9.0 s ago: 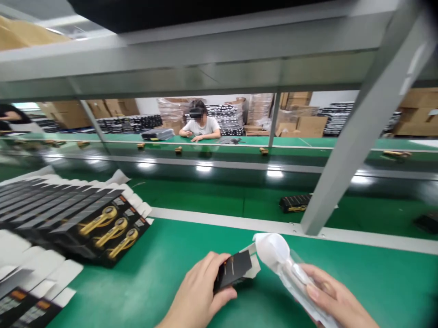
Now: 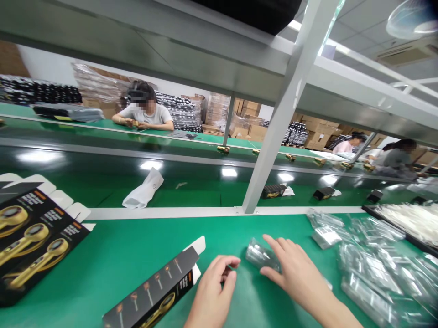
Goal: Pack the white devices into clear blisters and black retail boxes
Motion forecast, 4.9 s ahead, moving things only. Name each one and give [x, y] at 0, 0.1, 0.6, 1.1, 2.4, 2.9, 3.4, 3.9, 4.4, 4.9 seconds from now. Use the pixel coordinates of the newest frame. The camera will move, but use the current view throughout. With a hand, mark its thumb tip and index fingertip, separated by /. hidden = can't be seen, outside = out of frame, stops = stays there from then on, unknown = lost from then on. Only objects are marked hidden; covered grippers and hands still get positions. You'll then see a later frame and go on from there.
black retail box: [154, 293] [154, 293] [154, 293] [154, 293] [154, 293] [154, 293] [154, 293] [154, 293] [154, 293] [183, 276]
stack of clear blisters: [263, 256] [264, 256] [260, 256] [260, 253] [261, 247] stops
white device in white sleeve: [144, 190] [144, 190] [144, 190] [144, 190] [184, 189] [192, 205] [205, 231] [205, 227] [203, 246] [231, 238]
clear plastic blister: hidden hidden hidden [258, 234] hidden hidden [245, 222] [217, 242] [219, 259] [243, 245]
left hand: [234, 271]/[240, 266] [234, 271]/[240, 267] [257, 264]/[249, 225] [253, 256]/[239, 220] [194, 177]/[189, 176] unknown
right hand: [268, 267]/[266, 244] [268, 266]/[269, 245] [273, 260]/[275, 273] [268, 247]/[270, 251] unknown

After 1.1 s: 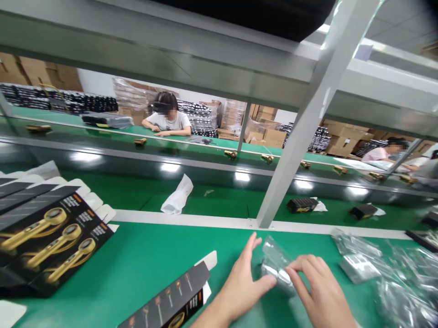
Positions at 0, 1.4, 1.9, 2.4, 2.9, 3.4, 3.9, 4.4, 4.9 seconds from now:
black retail box: [171, 302] [171, 302] [171, 302] [171, 302] [171, 302] [171, 302] [195, 293] [177, 289] [174, 324]
white device in white sleeve: [177, 196] [198, 198] [205, 216] [218, 248] [219, 244] [217, 267] [247, 261] [237, 272] [232, 307]
clear plastic blister: [276, 254] hidden hidden [262, 240] [231, 261] [233, 281] [259, 268] [246, 277] [240, 304]
left hand: [269, 279]/[254, 235] [209, 184]/[204, 183] unknown

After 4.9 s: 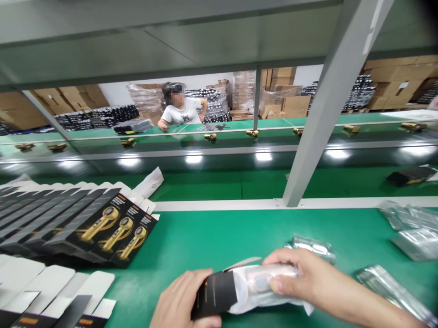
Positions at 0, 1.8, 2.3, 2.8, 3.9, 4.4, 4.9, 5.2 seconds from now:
black retail box: [214, 295] [274, 187] stops
white device in white sleeve: [149, 185] hidden [195, 186] [227, 244] [202, 266] [223, 263] [251, 260] [272, 257]
clear plastic blister: hidden hidden hidden [266, 238] [248, 260] [262, 259] [278, 259] [289, 258]
black retail box: hidden hidden hidden [88, 228] [88, 228] [78, 227] [191, 237] [221, 263]

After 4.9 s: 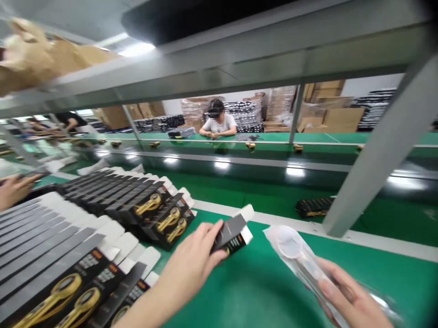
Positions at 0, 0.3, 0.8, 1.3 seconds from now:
white device in white sleeve: [304, 278] [317, 283] [320, 321] outside
clear plastic blister: [319, 288] [334, 292] [334, 321] outside
black retail box: [227, 237] [253, 271] [266, 314] [274, 325]
left hand: [219, 247]/[220, 221] [244, 285]/[248, 253] outside/[257, 292] outside/[272, 301]

